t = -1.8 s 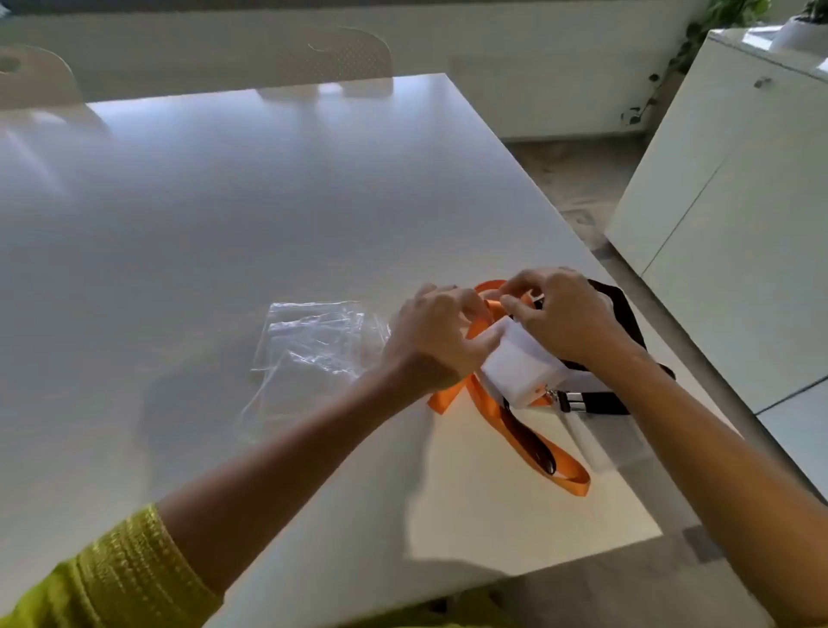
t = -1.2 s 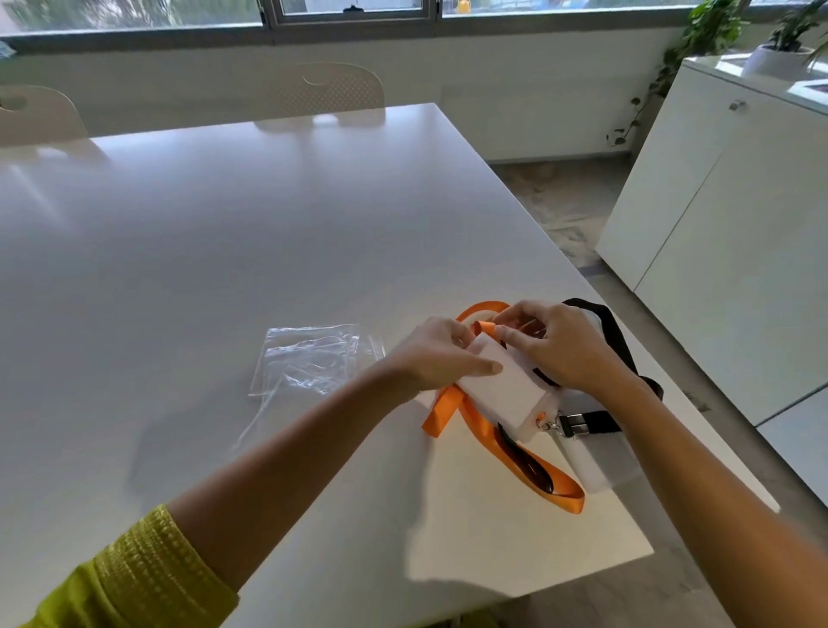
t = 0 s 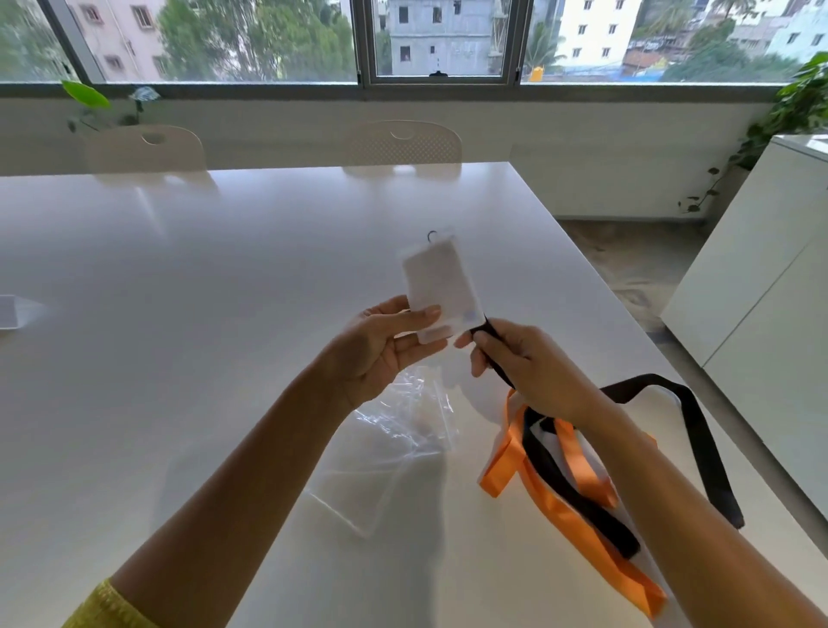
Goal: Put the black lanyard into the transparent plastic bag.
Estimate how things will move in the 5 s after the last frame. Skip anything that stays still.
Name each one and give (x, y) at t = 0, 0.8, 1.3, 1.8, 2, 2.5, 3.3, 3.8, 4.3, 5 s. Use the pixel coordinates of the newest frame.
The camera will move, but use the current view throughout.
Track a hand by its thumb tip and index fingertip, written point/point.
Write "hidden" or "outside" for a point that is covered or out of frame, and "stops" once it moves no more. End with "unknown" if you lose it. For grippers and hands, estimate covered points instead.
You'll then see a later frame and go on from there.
black lanyard with clear badge holder: (441, 289) (439, 304) (442, 311) (387, 267) (397, 281) (430, 331) (451, 362) (434, 355) stops
transparent plastic zip bag: (370, 473) (370, 473) (370, 473) (370, 473) (370, 473) (370, 473) (356, 461) (361, 457) (377, 348) (408, 315)
left hand: (433, 315)/(443, 297) (439, 332)/(431, 320) (435, 343)/(438, 323) (399, 292)/(391, 290) (402, 301)/(387, 298) (401, 338)/(411, 317) (373, 434)/(375, 397) (356, 396)/(366, 369) (393, 318)/(382, 317) (393, 323)/(404, 319)
right hand: (479, 332)/(461, 349) (496, 258)/(463, 253) (466, 286)/(454, 263) (442, 318)/(426, 323) (443, 330)/(433, 326) (471, 289)/(444, 323) (457, 345)/(465, 337) (389, 408)/(387, 409) (415, 328)/(415, 326) (412, 331)/(410, 330)

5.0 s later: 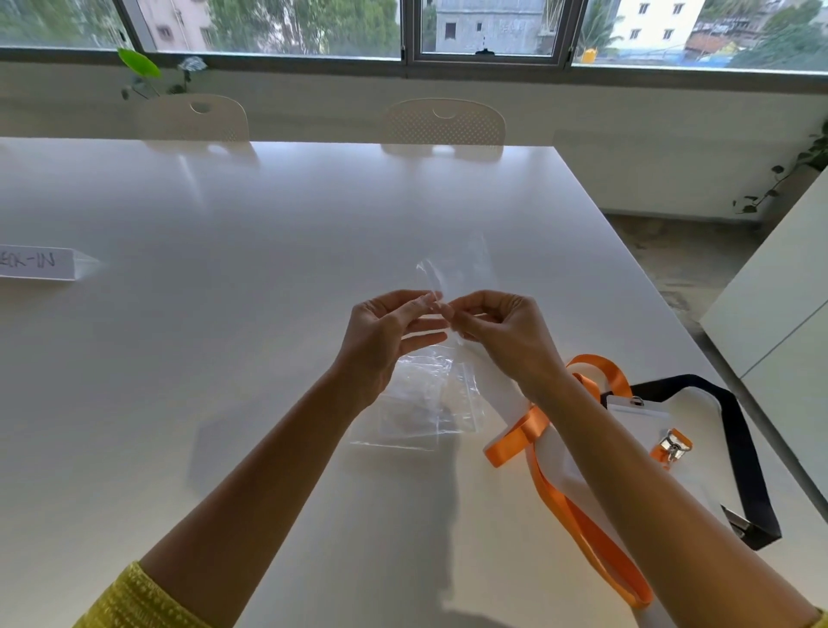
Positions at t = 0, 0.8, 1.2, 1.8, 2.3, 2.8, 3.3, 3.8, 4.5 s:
black lanyard with clear badge holder: (480, 326) (480, 326) (480, 326) (480, 326) (480, 326) (480, 326) (494, 336) (493, 320) (462, 283)
transparent plastic zip bag: (455, 285) (419, 327) (424, 329) (409, 306) (403, 315) (407, 313) (405, 315) (399, 315) (417, 300)
left hand: (428, 299)/(440, 297) (429, 312)/(432, 315) (426, 310)/(417, 329) (410, 274)/(377, 265) (418, 316)/(382, 257) (432, 340)/(427, 283) (437, 345)/(425, 285) (427, 342)/(413, 280) (449, 324)/(422, 261)
right hand: (448, 308)/(445, 308) (447, 309)/(449, 310) (452, 306)/(460, 296) (457, 312)/(452, 289) (431, 353)/(441, 289) (475, 288)/(479, 264) (495, 339)/(522, 353) (496, 320)/(510, 310) (445, 279)/(457, 254)

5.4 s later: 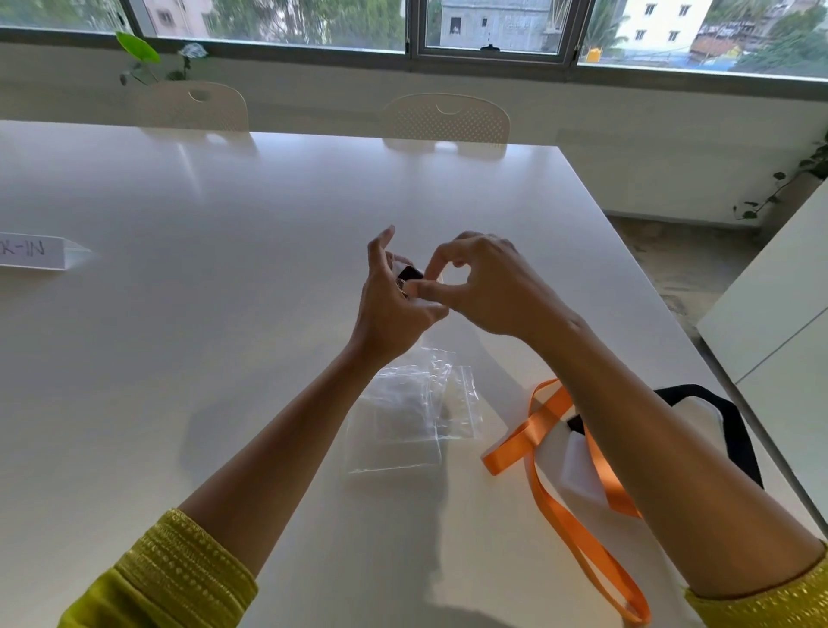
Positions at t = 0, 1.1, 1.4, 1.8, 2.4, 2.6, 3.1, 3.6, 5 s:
black lanyard with clear badge holder: (411, 278) (438, 325) (440, 324) (435, 318) (431, 322) (427, 325) (424, 326) (413, 325) (366, 317)
transparent plastic zip bag: (409, 287) (441, 325) (441, 325) (438, 320) (434, 324) (431, 327) (427, 329) (418, 326) (370, 317)
left hand: (453, 296)/(395, 230) (408, 292)/(414, 288) (412, 291)/(418, 289) (406, 288)/(409, 285) (400, 291)/(409, 289) (398, 293)/(406, 295) (395, 296)/(407, 289) (392, 295)/(399, 294) (351, 275)/(357, 281)
right hand: (414, 284)/(425, 281) (480, 293)/(472, 288) (483, 293)/(474, 287) (483, 297)/(479, 287) (474, 293)/(466, 289) (471, 296)/(467, 293) (473, 294)/(465, 293) (460, 298)/(456, 296) (451, 303)/(447, 292)

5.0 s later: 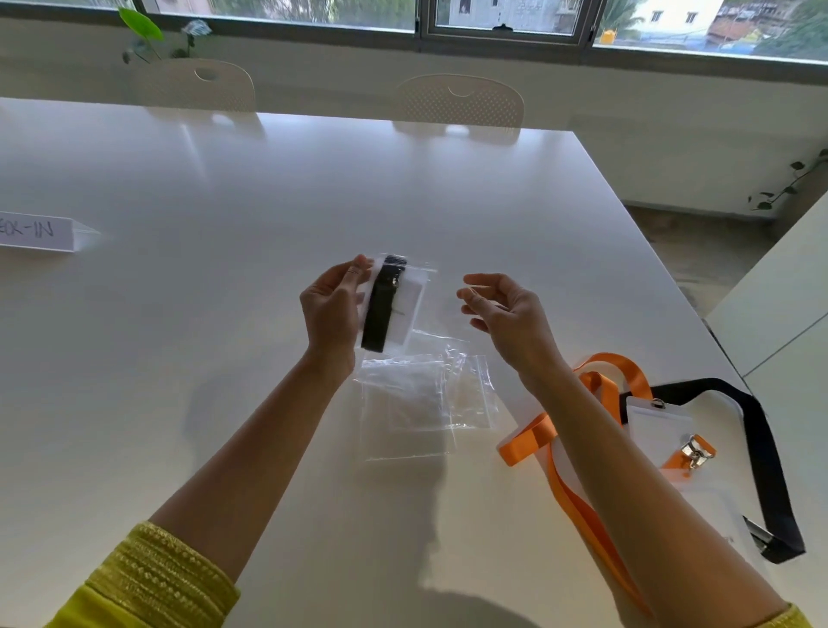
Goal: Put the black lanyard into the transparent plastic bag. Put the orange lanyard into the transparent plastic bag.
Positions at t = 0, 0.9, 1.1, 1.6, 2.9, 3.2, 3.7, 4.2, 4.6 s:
black lanyard with clear badge holder: (388, 304) (338, 326) (347, 328) stops
orange lanyard with clear badge holder: (649, 433) (649, 433) (649, 433) (649, 433) (603, 338) (571, 308) (543, 301) (473, 254) (491, 275)
transparent plastic zip bag: (392, 304) (347, 322) stops
left hand: (367, 262)/(373, 267) (322, 273)/(323, 283) (366, 278)/(364, 265) (576, 367)/(564, 359) (599, 326)/(589, 324) (561, 302)/(564, 298) (531, 287)/(537, 282) (460, 250)/(452, 244) (477, 273)/(465, 271)
right hand: (469, 291)/(465, 280) (486, 307)/(480, 301) (512, 308)/(506, 302) (635, 344)/(630, 340) (648, 299)/(647, 287) (586, 308)/(600, 267) (536, 300)/(529, 264) (513, 304)/(490, 322) (540, 261)/(504, 254)

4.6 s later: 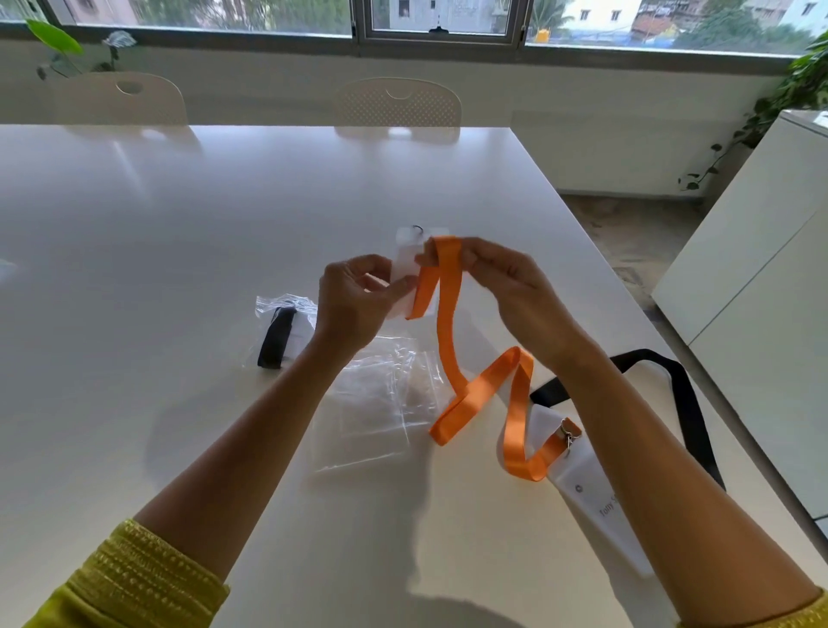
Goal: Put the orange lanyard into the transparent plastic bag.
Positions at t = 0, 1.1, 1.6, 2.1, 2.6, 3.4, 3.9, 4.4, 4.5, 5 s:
orange lanyard with clear badge holder: (422, 272) (385, 239) (425, 291) (441, 320) (438, 324) (427, 320) stops
transparent plastic zip bag: (364, 416) (364, 416) (364, 416) (364, 416) (353, 411) (389, 309) (393, 315) (392, 315) (395, 312) (380, 316)
left hand: (412, 271)/(402, 270) (385, 249)/(374, 247) (404, 300)/(410, 281) (394, 340)/(389, 325) (374, 382)/(360, 362) (360, 287)/(358, 281) (390, 290)/(391, 282) (396, 294)/(396, 289) (395, 295)/(395, 289) (390, 298)/(392, 297)
right hand: (465, 254)/(431, 250) (436, 303)/(418, 309) (470, 277)/(447, 297) (472, 311)/(477, 313) (467, 315)/(479, 296) (384, 305)/(391, 298) (403, 287)/(404, 281) (402, 303)/(405, 297) (403, 302)/(405, 297) (407, 298)/(409, 288)

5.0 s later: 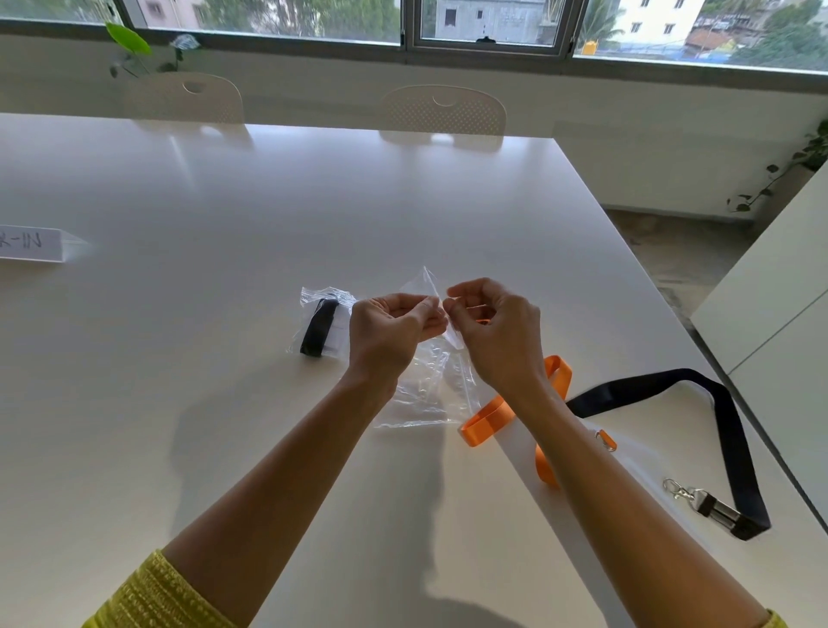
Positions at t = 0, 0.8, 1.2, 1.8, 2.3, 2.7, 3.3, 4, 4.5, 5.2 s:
orange lanyard with clear badge holder: (480, 319) (480, 319) (480, 319) (480, 319) (478, 324) (475, 323) (482, 316) (460, 303) (444, 298) (447, 309)
transparent plastic zip bag: (430, 311) (427, 296) (417, 306) (424, 323) (404, 303) (400, 302) (395, 300) (418, 305) (440, 304) (447, 311)
left hand: (434, 297)/(435, 296) (388, 262)/(371, 270) (377, 282)/(385, 285) (446, 351)/(441, 281) (423, 333)/(417, 264) (428, 332)/(407, 260) (419, 332)/(402, 259) (438, 331)/(428, 277) (479, 325)/(435, 254) (458, 304)/(421, 256)
right hand: (450, 298)/(452, 289) (468, 305)/(462, 292) (442, 343)/(452, 283) (429, 342)/(431, 299) (484, 308)/(499, 316) (475, 326)/(494, 325) (482, 316)/(499, 300) (449, 300)/(461, 270) (443, 272)/(443, 259) (482, 276)/(481, 273)

